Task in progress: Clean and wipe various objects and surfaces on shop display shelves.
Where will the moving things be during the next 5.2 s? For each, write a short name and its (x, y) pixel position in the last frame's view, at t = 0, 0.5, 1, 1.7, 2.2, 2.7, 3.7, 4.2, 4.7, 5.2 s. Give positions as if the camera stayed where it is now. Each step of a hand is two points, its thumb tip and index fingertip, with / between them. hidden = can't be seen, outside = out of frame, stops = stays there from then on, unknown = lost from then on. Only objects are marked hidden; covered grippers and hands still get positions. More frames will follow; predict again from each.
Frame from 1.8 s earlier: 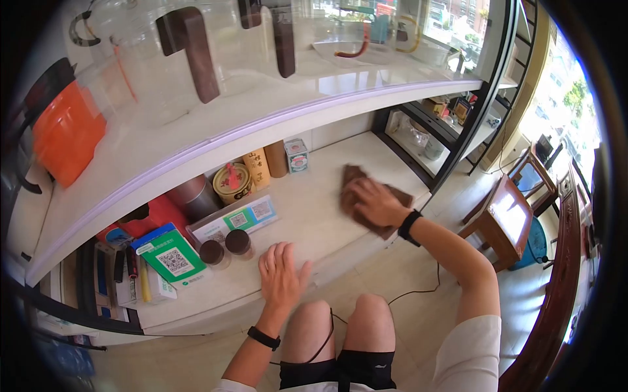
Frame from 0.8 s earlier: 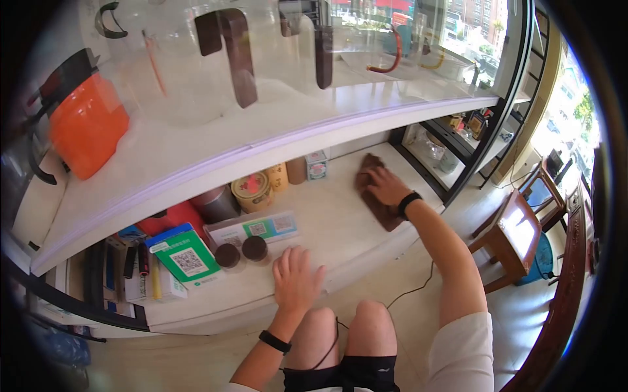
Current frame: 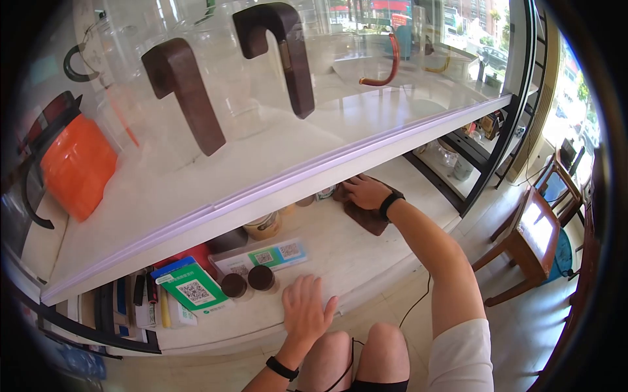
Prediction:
brown cleaning cloth: (367, 206) (399, 196) (423, 213) (417, 222) (370, 260) (381, 305) (413, 276) (339, 265) (343, 256) (343, 256)
wide white acrylic QR code sign: (260, 259) (260, 259) (260, 259) (260, 259) (260, 259) (260, 259) (260, 259) (260, 259) (255, 258) (288, 231)
left hand: (334, 298)/(319, 280) (337, 297)/(319, 277) (335, 297)/(318, 280) (327, 298)/(314, 279) (322, 296)/(310, 279) (330, 310)/(336, 291) (403, 334)/(400, 305) (326, 307)/(321, 285) stops
right hand: (350, 198)/(345, 189) (380, 175)/(383, 159) (412, 213)/(418, 191) (412, 223)/(413, 205) (354, 276)/(349, 252) (406, 295)/(391, 286) (416, 295)/(430, 269) (311, 237)/(314, 228) (292, 235)/(291, 225) (341, 200)/(338, 190)

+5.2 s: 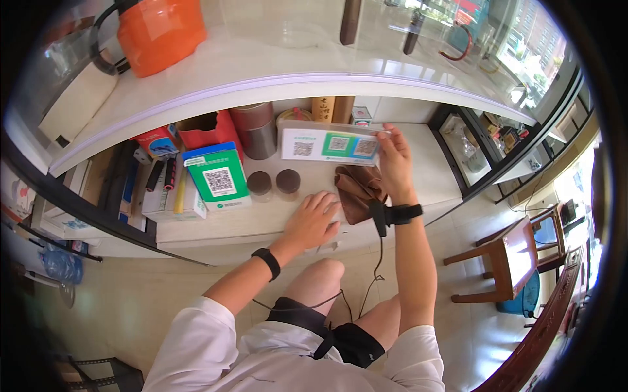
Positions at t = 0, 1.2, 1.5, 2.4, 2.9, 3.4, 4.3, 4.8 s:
wide white acrylic QR code sign: (331, 144) hidden hidden (405, 124) stops
green and blue QR code stand: (217, 177) (217, 177) (217, 177) (217, 177) (217, 178) (211, 200) (434, 151) (436, 149)
right hand: (382, 134)/(382, 126) (387, 135)/(396, 117) (376, 131)/(387, 113) (255, 170)/(256, 147) (235, 167)/(238, 164) (230, 193)/(226, 183) (454, 153)/(449, 149) (443, 149)/(456, 138)

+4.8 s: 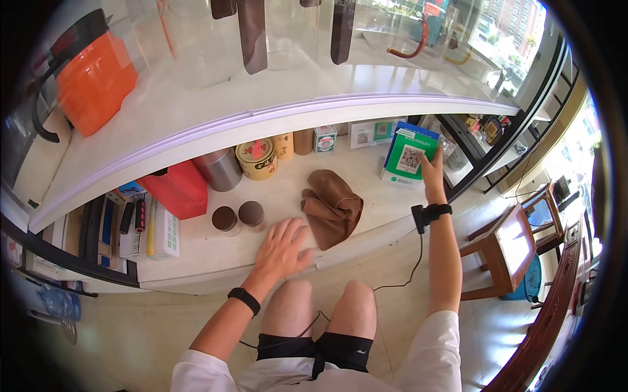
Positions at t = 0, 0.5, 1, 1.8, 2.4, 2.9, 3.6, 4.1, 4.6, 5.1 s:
green and blue QR code stand: (410, 155) (410, 148) (413, 143) (412, 135) stops
right hand: (418, 153)/(432, 139) (382, 156)/(431, 141) (393, 150)/(432, 128) (390, 158)/(430, 130) (388, 154)/(427, 127) (392, 154)/(429, 127) (367, 143)/(368, 119) (347, 126)/(350, 114) (344, 122)/(345, 114) (356, 132)/(357, 126)

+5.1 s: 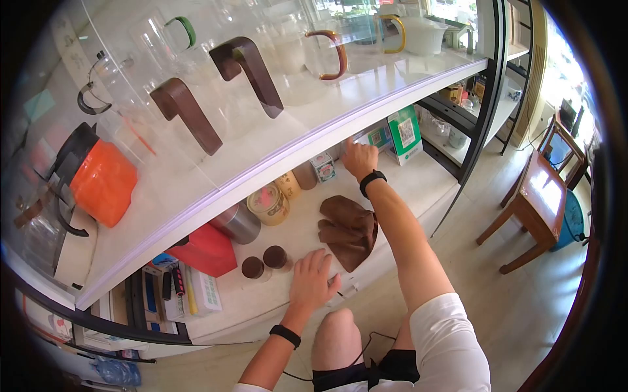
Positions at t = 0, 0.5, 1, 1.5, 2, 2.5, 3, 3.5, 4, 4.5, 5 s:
wide white acrylic QR code sign: (370, 140) (373, 138) (375, 148) (363, 147) (363, 147) (363, 147) (363, 147) (363, 147) (354, 145) stops
green and blue QR code stand: (405, 132) (405, 132) (405, 132) (403, 132) (389, 128) (388, 130) (391, 128) (389, 123) stops
right hand: (349, 150)/(349, 145) (347, 140)/(347, 144) (345, 163)/(355, 143) (394, 161)/(422, 120) (379, 151)/(407, 116) (379, 154)/(404, 120) (378, 150)/(407, 121) (373, 162)/(374, 134) (348, 170)/(349, 161) (289, 260)/(279, 238) (277, 269)/(267, 249)

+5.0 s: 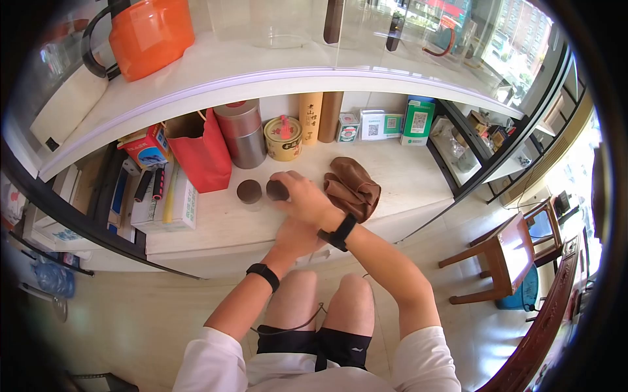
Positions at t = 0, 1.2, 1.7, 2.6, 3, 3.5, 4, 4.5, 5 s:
small glass jar with brown lid: (279, 192) (325, 143) (272, 158) (267, 156) (267, 156) (267, 156) (263, 160) (265, 160) (278, 190)
small glass jar with brown lid: (250, 194) (250, 194) (250, 194) (250, 194) (245, 173) stops
left hand: (328, 234)/(324, 215) (326, 229)/(323, 211) (326, 229)/(322, 212) (327, 231)/(325, 216) (328, 233)/(324, 217) (325, 231)/(321, 217) (327, 230)/(323, 217) (326, 230)/(322, 220) (277, 217)/(261, 204)
right hand: (279, 201)/(277, 177) (320, 154)/(326, 131) (272, 167)/(276, 145) (262, 195)/(255, 175) (250, 182)/(239, 161) (246, 180)/(241, 166) (269, 166)/(262, 148) (269, 166)/(265, 152) (280, 201)/(283, 176)

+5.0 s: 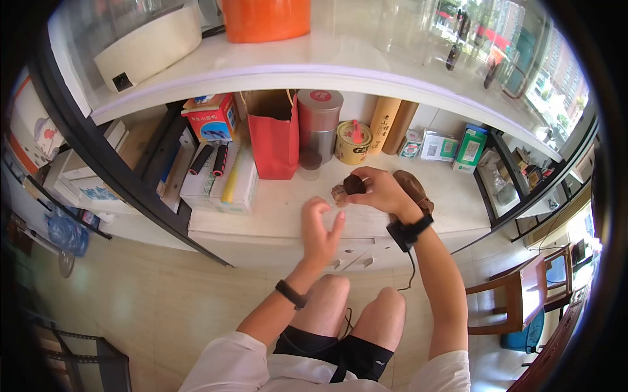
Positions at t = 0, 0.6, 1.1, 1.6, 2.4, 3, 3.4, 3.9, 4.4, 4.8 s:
small glass jar with brown lid: (348, 189) (346, 204) (352, 165) (341, 162) (338, 162) (334, 167) (342, 187) (339, 202) (430, 142) (418, 127)
left hand: (345, 215)/(331, 200) (337, 216)/(333, 193) (333, 214)/(321, 190) (332, 216)/(328, 201) (335, 218)/(335, 205) (333, 218)/(336, 212) (336, 219)/(335, 205) (344, 220)/(327, 194) (351, 218)/(335, 193) (352, 217)/(339, 199)
right hand: (350, 201)/(354, 178) (351, 218)/(355, 191) (345, 174)/(353, 151) (341, 171)/(346, 151) (345, 166)/(346, 151) (333, 175)/(337, 158) (341, 197)/(345, 176) (334, 216)/(338, 190) (425, 146)/(436, 131) (417, 130)/(423, 117)

